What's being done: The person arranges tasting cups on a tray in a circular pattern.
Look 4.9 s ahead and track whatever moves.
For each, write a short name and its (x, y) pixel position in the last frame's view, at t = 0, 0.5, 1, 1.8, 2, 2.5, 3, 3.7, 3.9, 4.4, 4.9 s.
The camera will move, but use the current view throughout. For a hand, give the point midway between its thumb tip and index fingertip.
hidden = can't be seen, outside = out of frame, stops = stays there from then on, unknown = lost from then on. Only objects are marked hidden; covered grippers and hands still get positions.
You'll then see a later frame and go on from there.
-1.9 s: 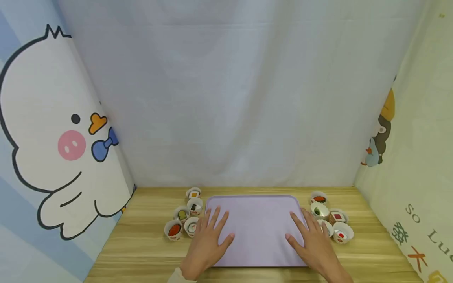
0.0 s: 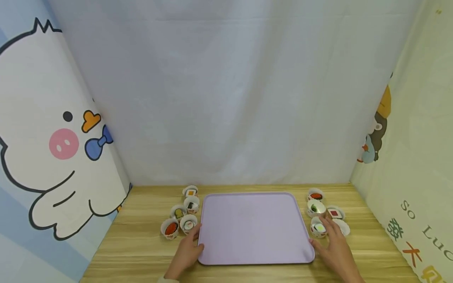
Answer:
white cup with pale green sushi: (319, 227) (319, 227) (320, 228) (318, 226) (317, 226) (316, 226) (315, 226) (315, 220) (311, 215) (293, 202) (274, 198)
right hand: (307, 223) (310, 223) (318, 227) (313, 224) (311, 223) (307, 221) (304, 218) (306, 213) (301, 207) (285, 197) (268, 193)

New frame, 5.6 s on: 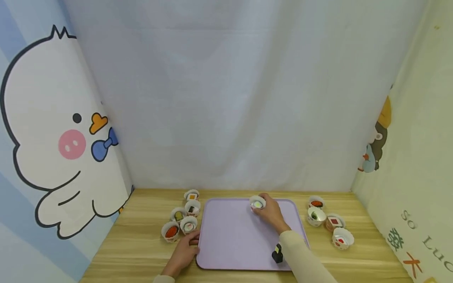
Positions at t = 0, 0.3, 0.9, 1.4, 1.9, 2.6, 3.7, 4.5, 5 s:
right hand: (252, 199) (247, 197) (245, 197) (250, 195) (261, 195) (288, 208) (333, 220) (336, 227) (333, 228)

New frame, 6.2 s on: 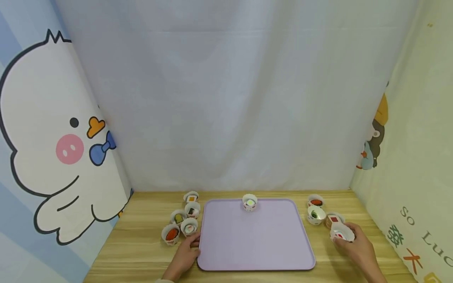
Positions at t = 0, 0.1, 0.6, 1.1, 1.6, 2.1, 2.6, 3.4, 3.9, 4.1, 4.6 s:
white cup with small red-dot sushi: (343, 233) (341, 231) (330, 223) (311, 214) (292, 209) (280, 208) (270, 210) (264, 210) stops
right hand: (330, 225) (329, 223) (318, 216) (301, 208) (284, 204) (272, 203) (264, 205) (259, 205) (259, 203) (260, 203) (265, 196)

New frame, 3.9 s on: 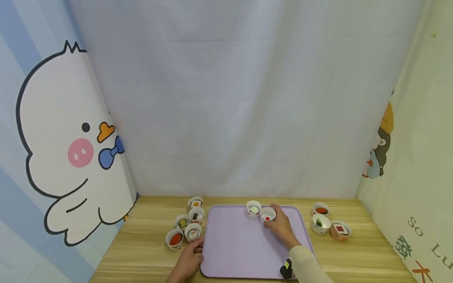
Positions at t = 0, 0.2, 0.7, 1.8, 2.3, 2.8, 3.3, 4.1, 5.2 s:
right hand: (263, 210) (264, 209) (269, 203) (302, 200) (321, 207) (331, 214) (333, 220) (331, 222) (336, 219)

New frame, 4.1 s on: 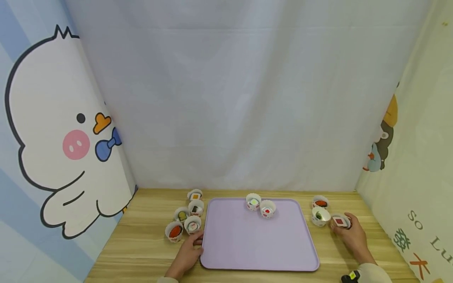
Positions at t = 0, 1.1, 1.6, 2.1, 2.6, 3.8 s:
cup with square red-centered sushi: (341, 222) (348, 220) (343, 216) (326, 213) (307, 214) (282, 219)
right hand: (331, 216) (336, 212) (331, 208) (315, 207) (298, 206) (274, 213)

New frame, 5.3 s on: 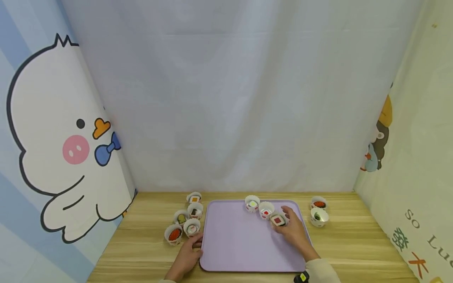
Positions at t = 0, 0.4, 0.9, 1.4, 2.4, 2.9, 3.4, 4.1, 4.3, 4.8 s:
right hand: (273, 212) (278, 209) (290, 200) (303, 196) (318, 200) (315, 204) (313, 207) (310, 211) (311, 210) (315, 209)

